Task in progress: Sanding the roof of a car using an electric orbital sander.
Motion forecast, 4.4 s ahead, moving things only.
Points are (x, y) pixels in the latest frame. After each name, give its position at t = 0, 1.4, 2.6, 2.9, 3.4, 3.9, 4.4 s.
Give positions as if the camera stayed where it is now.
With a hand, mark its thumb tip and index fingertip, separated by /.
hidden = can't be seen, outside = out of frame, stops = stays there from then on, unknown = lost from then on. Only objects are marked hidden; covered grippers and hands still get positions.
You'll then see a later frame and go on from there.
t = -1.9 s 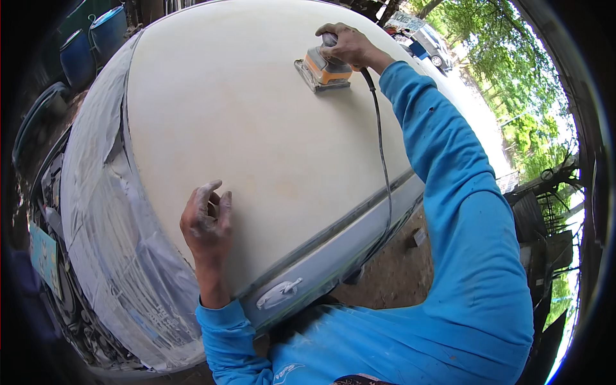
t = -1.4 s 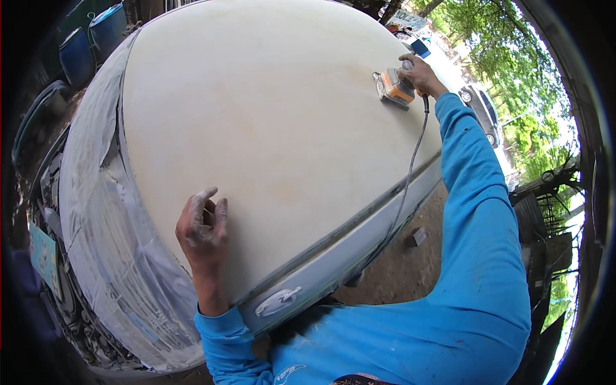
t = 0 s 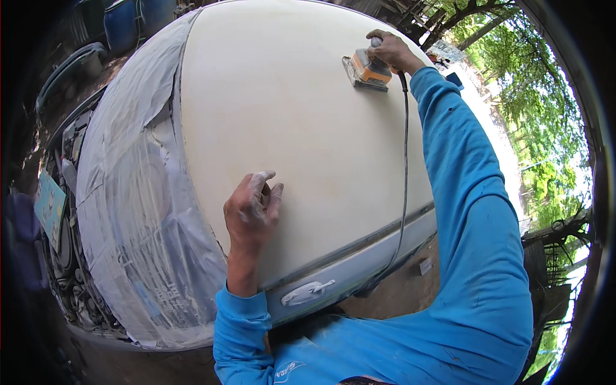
orange and grey corded electric sander: (369, 67) (364, 57) (383, 77) (389, 80) (307, 66) (252, 78) (238, 114)
left hand: (276, 186)/(271, 174) (279, 189)/(274, 175) (282, 190)/(276, 177) (281, 186)/(276, 174) (282, 185)/(276, 171) (283, 184)/(276, 171) (247, 178)/(213, 150)
right hand: (369, 51)/(368, 36) (363, 40)/(364, 29) (384, 69)/(383, 51) (389, 72)/(391, 55) (308, 55)/(300, 31) (248, 64)/(233, 41) (205, 87)/(210, 76)

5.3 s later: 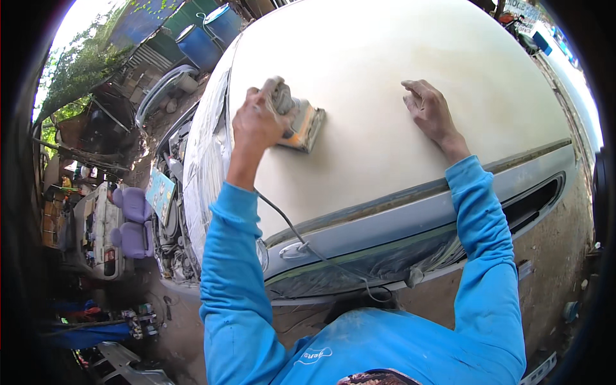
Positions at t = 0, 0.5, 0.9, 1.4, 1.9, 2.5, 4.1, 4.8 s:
orange and grey corded electric sander: (295, 119) (304, 74) (314, 158) (314, 102) (315, 100) (315, 141) (380, 175) (420, 159)
left hand: (294, 113)/(276, 84) (308, 57)/(285, 39) (307, 156)/(293, 123) (315, 94)/(301, 68) (326, 85)/(308, 60) (314, 137)/(306, 103) (377, 178)/(380, 139) (418, 148)/(416, 108)
right hand: (406, 95)/(403, 82) (408, 92)/(406, 80) (408, 87)/(407, 77) (418, 85)/(414, 75) (420, 84)/(416, 74) (414, 89)/(412, 78) (414, 81)/(414, 73) (512, 160)/(512, 165)

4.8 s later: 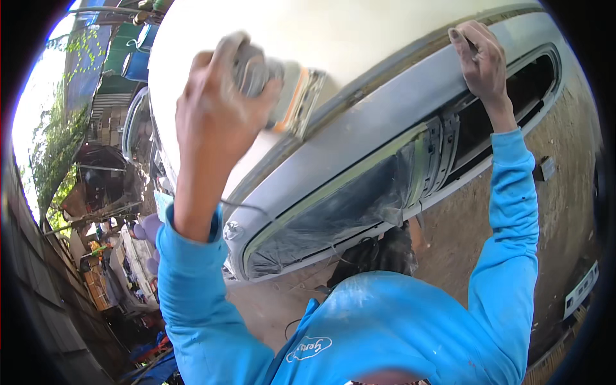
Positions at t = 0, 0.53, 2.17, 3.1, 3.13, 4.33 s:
orange and grey corded electric sander: (279, 92) (243, 114) (230, 133) (420, 4) (411, 11) (440, 0)
left hand: (267, 83)/(237, 44) (234, 102)/(202, 70) (216, 131)/(189, 100) outside outside outside
right hand: (454, 30)/(463, 38) (458, 26)/(470, 48) (461, 26)/(461, 41) (492, 37)/(491, 46) (488, 37)/(488, 46) (490, 39)/(489, 39)

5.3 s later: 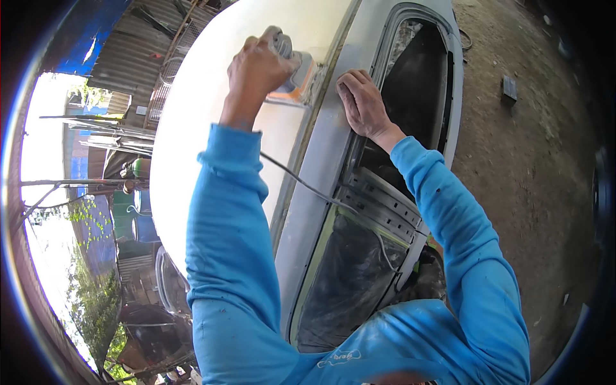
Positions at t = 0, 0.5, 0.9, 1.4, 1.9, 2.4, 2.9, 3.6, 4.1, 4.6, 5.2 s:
orange and grey corded electric sander: (293, 72) (265, 153) (298, 55) (257, 195) (264, 138) (224, 137) (187, 207) (218, 158) (188, 216) (195, 196) (239, 186)
left hand: (297, 59)/(272, 31) (261, 147)/(241, 114) (300, 40)/(278, 14) (254, 198)/(233, 166) (255, 130)/(234, 104) (216, 128)/(197, 110) (177, 195)/(161, 190) (209, 147)/(187, 133) (180, 208)/(162, 201) (184, 189)/(164, 178) (230, 178)/(204, 157)
right hand: (339, 86)/(341, 87) (339, 87)/(340, 87) (339, 88)/(340, 89) (333, 88)/(332, 87) (334, 90)/(330, 87) (334, 94)/(329, 90) (334, 90)/(330, 88) (336, 85)/(331, 85) stops

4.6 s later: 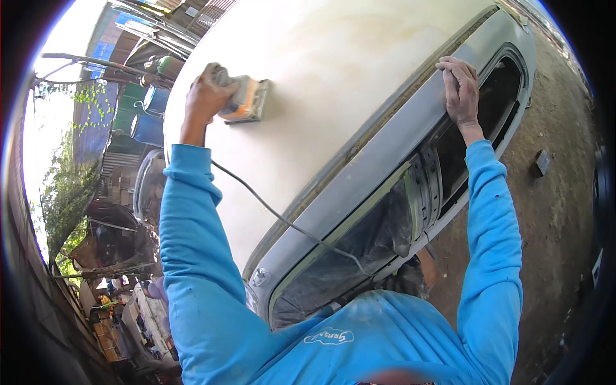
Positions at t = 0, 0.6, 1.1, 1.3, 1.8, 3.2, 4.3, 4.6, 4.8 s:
orange and grey corded electric sander: (241, 97) (311, 103) (208, 131) (211, 133) (279, 98) (233, 108) (249, 135) (279, 182) (315, 119)
left hand: (235, 84)/(215, 65) (307, 91)/(288, 58) (203, 118)/(186, 108) (205, 120)/(187, 108) (273, 88)/(254, 58) (230, 98)/(211, 82) (242, 129)/(225, 99) (281, 185)/(273, 145) (314, 112)/(305, 70)

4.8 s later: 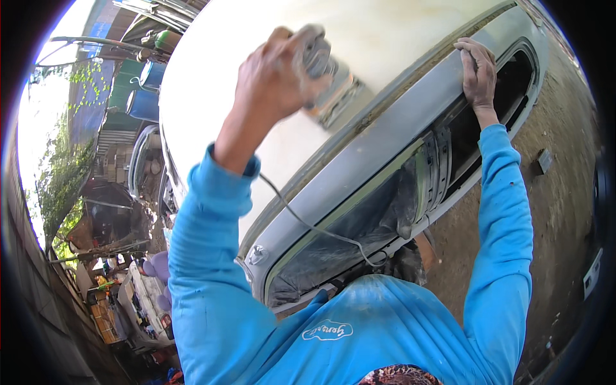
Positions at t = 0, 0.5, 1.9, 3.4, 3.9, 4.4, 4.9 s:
orange and grey corded electric sander: (325, 85) (279, 122) (242, 186) (277, 115) (240, 172) (275, 153) (400, 38)
left hand: (324, 77)/(317, 32) (273, 122)/(264, 82) (239, 193)/(225, 162) (269, 115)/(261, 76) (231, 177)/(215, 145) (269, 159)/(256, 121) (406, 27)/outside

